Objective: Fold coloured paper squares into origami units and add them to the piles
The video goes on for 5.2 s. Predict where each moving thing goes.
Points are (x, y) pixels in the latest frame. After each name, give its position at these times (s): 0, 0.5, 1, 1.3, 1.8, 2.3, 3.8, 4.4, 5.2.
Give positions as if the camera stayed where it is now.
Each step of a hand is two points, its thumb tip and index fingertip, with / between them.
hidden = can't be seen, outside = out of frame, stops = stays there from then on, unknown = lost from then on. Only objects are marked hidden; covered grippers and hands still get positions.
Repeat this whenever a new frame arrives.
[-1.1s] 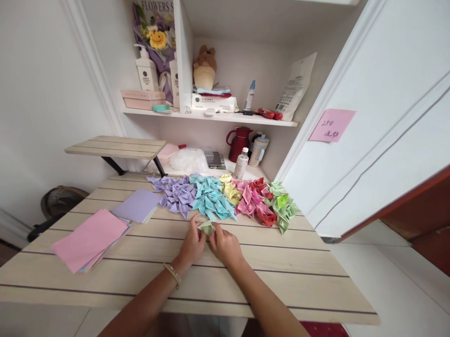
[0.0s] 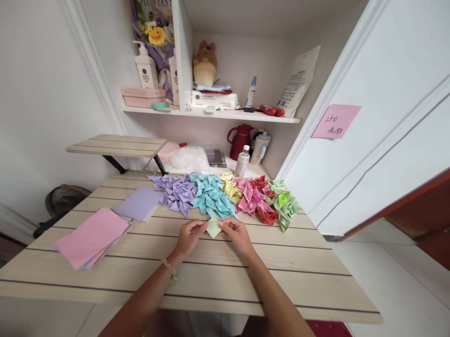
right hand: (221, 225)/(220, 227) (218, 227)/(217, 225) (218, 230)/(216, 221) (217, 230)/(214, 224) (220, 226)/(219, 220) (217, 229)/(213, 218) (213, 230)/(208, 228) (218, 228)/(215, 223) (215, 231)/(214, 226)

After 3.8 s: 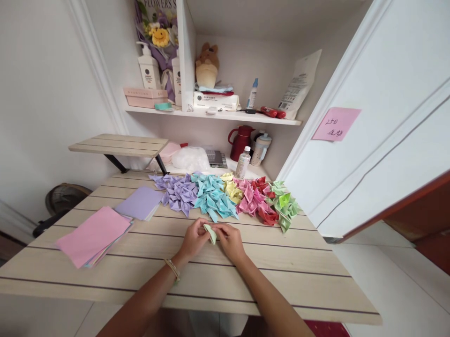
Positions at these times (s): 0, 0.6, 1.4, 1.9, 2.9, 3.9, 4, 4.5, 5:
light green origami paper: (210, 232) (215, 227) (214, 230) (211, 231) (209, 228) (211, 230) (212, 229) (211, 224) (270, 200)
left hand: (212, 233)/(210, 227) (212, 230)/(214, 223) (212, 230)/(215, 230) (210, 228)/(211, 231) (206, 222)/(209, 223) (214, 236)/(207, 230) (213, 234)/(207, 230) (210, 228)/(208, 220) (211, 227)/(209, 217)
right hand: (214, 230)/(210, 227) (220, 228)/(216, 223) (217, 231)/(216, 226) (216, 229)/(214, 231) (216, 232)/(213, 231) (217, 233)/(215, 229) (217, 232)/(216, 230) (221, 229)/(217, 229) (276, 206)/(273, 203)

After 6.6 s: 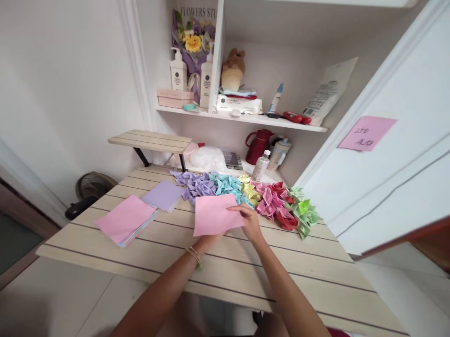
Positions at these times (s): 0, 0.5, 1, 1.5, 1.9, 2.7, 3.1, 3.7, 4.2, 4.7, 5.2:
pink origami paper: (217, 214) (236, 211) (236, 212) (233, 207) (234, 212) (233, 213) (235, 214) (243, 227) (240, 228) (240, 234) (235, 233)
left hand: (226, 216)/(228, 210) (225, 217)/(223, 217) (226, 215)/(223, 215) (222, 212)/(214, 207) (231, 225)/(229, 219) (232, 222)/(234, 220) (233, 226)/(233, 222) (236, 225)/(232, 227) (233, 221)/(231, 225) (236, 227)/(235, 227) (231, 223)/(228, 221)
right hand: (234, 214)/(228, 210) (249, 223)/(250, 227) (252, 219)/(254, 217) (250, 221)/(244, 215) (242, 229)/(239, 221) (241, 230)/(240, 217) (244, 224)/(244, 225) (246, 227)/(243, 228) (243, 229)/(240, 225) (244, 235)/(237, 227) (243, 237)/(240, 231)

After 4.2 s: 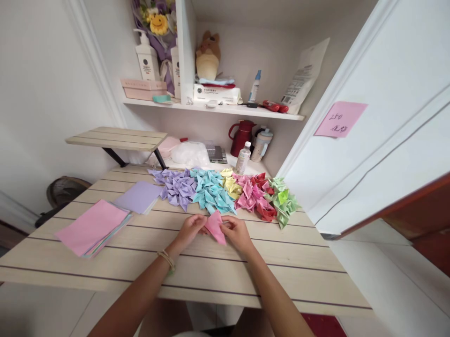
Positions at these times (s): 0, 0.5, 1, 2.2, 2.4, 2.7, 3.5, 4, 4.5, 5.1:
pink origami paper: (214, 227) (215, 233) (209, 232) (213, 224) (214, 221) (212, 218) (209, 219) stops
left hand: (208, 220)/(208, 223) (212, 225)/(213, 225) (207, 222)/(205, 220) (206, 223)/(205, 222) (210, 229)/(209, 218) (206, 223)/(208, 219) stops
right hand: (218, 227)/(216, 222) (220, 232)/(213, 226) (218, 236)/(215, 229) (223, 220)/(219, 217) (221, 224)/(219, 217) (220, 223)/(216, 218) (216, 224)/(214, 216) (213, 228)/(213, 211) (213, 228)/(210, 216) (216, 226)/(212, 212)

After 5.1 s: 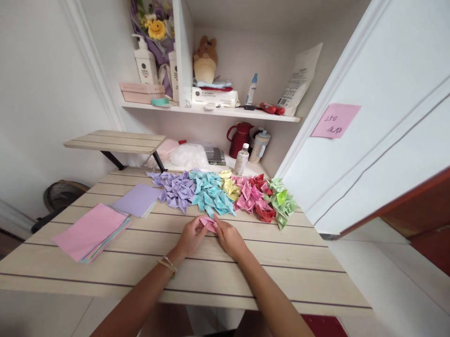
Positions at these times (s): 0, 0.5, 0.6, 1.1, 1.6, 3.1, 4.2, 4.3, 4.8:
left hand: (208, 227)/(211, 220) (210, 226)/(211, 218) (209, 225)/(211, 222) (209, 226)/(211, 223) (206, 224)/(206, 221) (209, 228)/(212, 224) (213, 235)/(212, 226) (212, 232)/(212, 225) (211, 231)/(212, 225)
right hand: (216, 228)/(211, 214) (222, 224)/(216, 218) (221, 223)/(216, 218) (218, 224)/(216, 221) (217, 224)/(214, 221) (218, 228)/(219, 214) (218, 224)/(215, 222) stops

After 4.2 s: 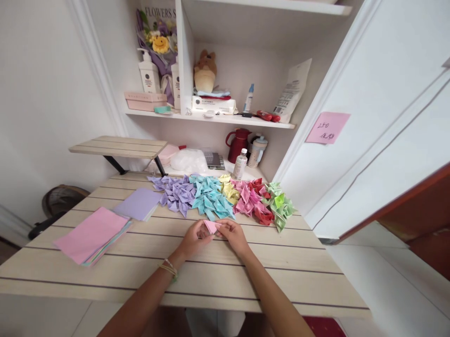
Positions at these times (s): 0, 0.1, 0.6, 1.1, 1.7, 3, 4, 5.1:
left hand: (213, 237)/(212, 228) (213, 234)/(212, 228) (211, 233)/(212, 227) (212, 235)/(214, 230) (214, 235)/(215, 229) (210, 232)/(209, 221) (212, 236)/(210, 220) (208, 227)/(206, 231)
right hand: (218, 227)/(215, 225) (218, 227)/(215, 226) (218, 226)/(214, 228) (215, 230)/(213, 231) (216, 230)/(214, 229) (218, 225)/(215, 238) (214, 231)/(212, 230) (210, 240)/(212, 221)

